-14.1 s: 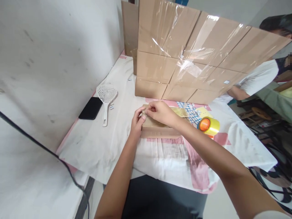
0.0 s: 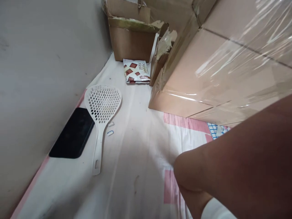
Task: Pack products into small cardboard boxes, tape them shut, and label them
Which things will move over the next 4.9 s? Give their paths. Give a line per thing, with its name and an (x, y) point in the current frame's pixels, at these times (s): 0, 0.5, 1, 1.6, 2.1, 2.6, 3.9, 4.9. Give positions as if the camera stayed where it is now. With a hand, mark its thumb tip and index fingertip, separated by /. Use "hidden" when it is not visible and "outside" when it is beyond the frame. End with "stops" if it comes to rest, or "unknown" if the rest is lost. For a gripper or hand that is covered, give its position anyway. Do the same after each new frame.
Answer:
small cardboard box with torn flaps: (133, 35) (133, 35) (133, 35) (134, 32) (112, 39) (110, 44) (110, 23) (202, 165)
white and red snack packets: (136, 71) (136, 71) (136, 71) (137, 72) (141, 73) (128, 78) (132, 71) outside

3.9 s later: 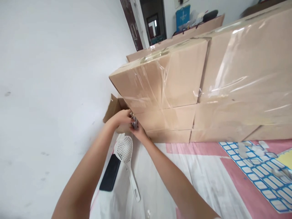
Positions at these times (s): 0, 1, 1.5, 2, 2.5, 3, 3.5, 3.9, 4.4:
small cardboard box with torn flaps: (118, 113) (170, 192) outside outside outside outside outside (200, 210) (203, 209)
white and red snack packets: (135, 123) outside hidden (238, 215) outside hidden hidden hidden hidden
left hand: (134, 120)/(135, 115) outside outside outside outside outside outside (166, 208)/(159, 176) outside/(185, 207)
right hand: (129, 127)/(132, 115) outside unknown

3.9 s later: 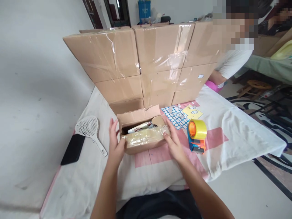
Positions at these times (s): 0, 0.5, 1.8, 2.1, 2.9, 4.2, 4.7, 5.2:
orange and blue tape dispenser with yellow tape: (197, 136) (197, 136) (180, 129) (183, 131) (185, 131) (187, 132) (189, 134) (186, 135)
left hand: (123, 138)/(118, 121) (130, 142)/(134, 133) (162, 153)/(167, 144) (176, 151)/(177, 142) (174, 148)/(181, 147) (192, 200)/(198, 203) (189, 127)/(185, 113) (187, 130)/(179, 117)
right hand: (165, 132)/(167, 118) (201, 129)/(209, 122) (180, 124)/(177, 124) (183, 125)/(176, 126) (186, 122)/(178, 128) (198, 123)/(187, 129) (197, 126)/(186, 130) (195, 128)/(182, 128)

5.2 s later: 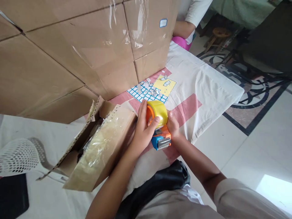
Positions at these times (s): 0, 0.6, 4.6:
orange and blue tape dispenser with yellow tape: (159, 123) (162, 117) (157, 118)
left hand: (159, 116)/(148, 99) (157, 144)/(156, 142) (159, 150)/(157, 138)
right hand: (168, 109)/(154, 111) (174, 103)/(162, 110) (168, 100)/(155, 105)

